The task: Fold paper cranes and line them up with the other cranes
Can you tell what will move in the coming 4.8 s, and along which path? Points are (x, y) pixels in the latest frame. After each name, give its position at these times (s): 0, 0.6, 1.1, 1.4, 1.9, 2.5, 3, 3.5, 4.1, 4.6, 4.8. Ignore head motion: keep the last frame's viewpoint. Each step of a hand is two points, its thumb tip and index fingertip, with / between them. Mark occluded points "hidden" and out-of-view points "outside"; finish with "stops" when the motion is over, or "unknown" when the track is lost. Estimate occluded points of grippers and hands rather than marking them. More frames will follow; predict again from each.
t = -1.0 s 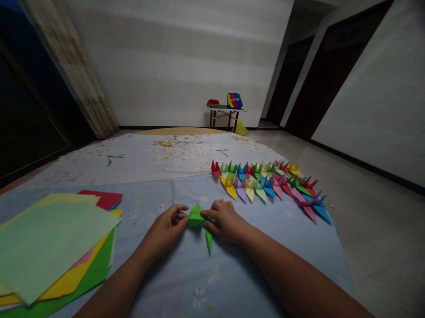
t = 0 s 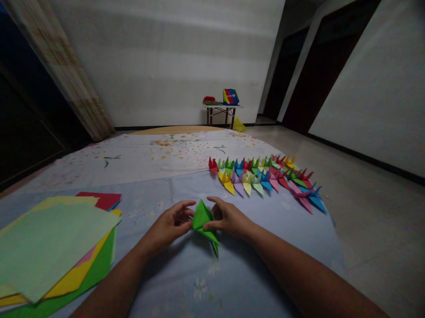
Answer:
green partly folded paper crane: (204, 223) (201, 217) (200, 215) (204, 213) (202, 215) (203, 216) (200, 216) (200, 215) (199, 216) (198, 216) (200, 212)
left hand: (196, 223)/(197, 204) (194, 215)/(196, 211) (194, 210)/(195, 208) (193, 206)/(198, 206) (199, 214)/(196, 214) (200, 214)/(196, 218) (198, 215)/(199, 213) (197, 215)/(199, 211) (197, 215)/(200, 210) (197, 210)/(197, 212) (195, 207)/(196, 210)
right hand: (204, 231)/(206, 199) (206, 218)/(209, 194) (208, 213)/(209, 194) (209, 209)/(209, 193) (209, 213)/(207, 194) (209, 213)/(207, 194) (209, 215)/(205, 196) (208, 212)/(206, 195) (207, 216)/(203, 198) (206, 217)/(202, 199) (207, 209)/(206, 194)

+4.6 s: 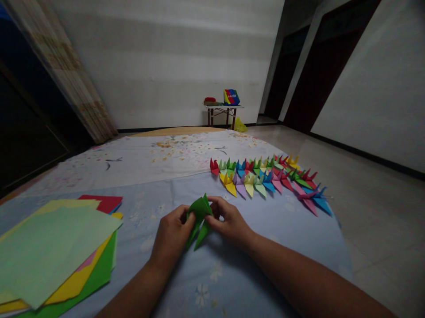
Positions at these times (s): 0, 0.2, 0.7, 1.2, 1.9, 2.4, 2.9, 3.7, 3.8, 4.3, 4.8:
green partly folded paper crane: (200, 219) (202, 215) (207, 214) (207, 217) (209, 225) stops
left hand: (199, 213)/(199, 215) (197, 210)/(198, 213) (200, 206)/(200, 210) (204, 213)/(200, 212) (204, 224)/(199, 216) (210, 233)/(212, 226) (221, 245)/(214, 229) stops
right hand: (208, 219)/(204, 202) (209, 212)/(208, 196) (211, 210)/(210, 195) (210, 212)/(209, 196) (211, 220)/(207, 203) (211, 219)/(210, 201) (212, 216)/(210, 204) (210, 206)/(210, 202) (209, 205)/(210, 202) (210, 209)/(210, 202) (212, 197)/(211, 198)

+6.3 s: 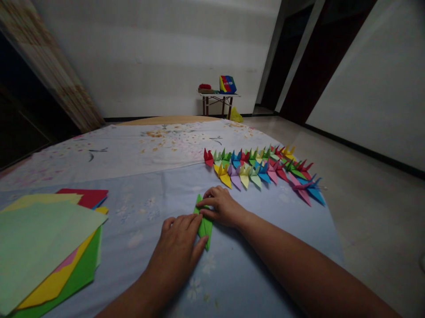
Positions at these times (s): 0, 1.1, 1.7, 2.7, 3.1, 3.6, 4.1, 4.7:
right hand: (200, 213)/(197, 206) (202, 218)/(199, 196) (202, 220)/(201, 203) (202, 217)/(200, 201) (204, 223)/(195, 206) (204, 222)/(195, 204) (207, 209)/(197, 191) (200, 197)/(201, 195)

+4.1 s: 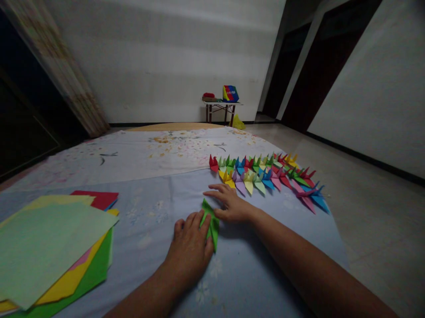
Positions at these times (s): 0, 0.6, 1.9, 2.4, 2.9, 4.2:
left hand: (209, 237)/(212, 217) (210, 237)/(211, 218) (212, 237)/(212, 217) (211, 237)/(212, 216) (213, 247)/(211, 225) (196, 263)/(210, 237)
right hand: (214, 213)/(204, 195) (207, 201)/(208, 199) (204, 190)/(208, 191) (204, 198)/(207, 198) (213, 212)/(203, 208) (214, 234)/(205, 208)

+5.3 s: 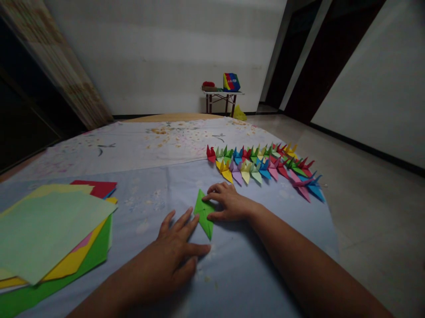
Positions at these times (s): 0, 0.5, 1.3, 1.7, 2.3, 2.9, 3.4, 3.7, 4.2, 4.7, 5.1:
green partly folded paper crane: (205, 213) (205, 213) (204, 214) (203, 214) (204, 211) (201, 204) (200, 207) stops
left hand: (189, 258)/(209, 246) (208, 241)/(208, 221) (212, 248)/(212, 223) (214, 246)/(213, 224) (213, 245)/(213, 223) (191, 223)/(204, 214) (210, 238)/(202, 211) (207, 239)/(198, 213) (204, 235)/(199, 211) (194, 226)/(200, 222) (208, 254)/(216, 246)
right hand: (210, 219)/(204, 201) (207, 211)/(198, 203) (203, 198)/(197, 192) (203, 208)/(196, 202) (210, 187)/(209, 186) (208, 202)/(204, 188) (202, 215)/(197, 198) unknown

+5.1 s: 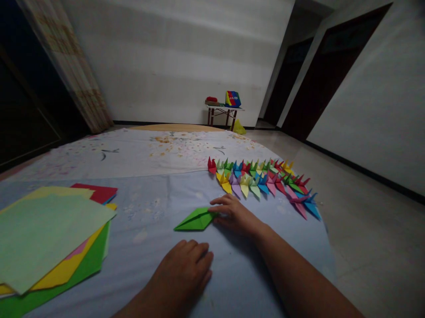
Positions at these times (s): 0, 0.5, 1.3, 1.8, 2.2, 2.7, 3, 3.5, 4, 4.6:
left hand: (206, 269)/(214, 261) (189, 231)/(195, 224) (189, 228)/(195, 225) (194, 230)/(197, 229) (195, 229)/(198, 231) (195, 229)/(196, 231) (196, 228)/(196, 231) (192, 233)/(203, 227) (194, 235)/(203, 230) (192, 239)/(201, 229)
right hand: (215, 221)/(208, 211) (214, 221)/(209, 213) (205, 228)/(202, 227) (206, 222)/(206, 224) (204, 233)/(203, 227) (204, 224)/(205, 225) stops

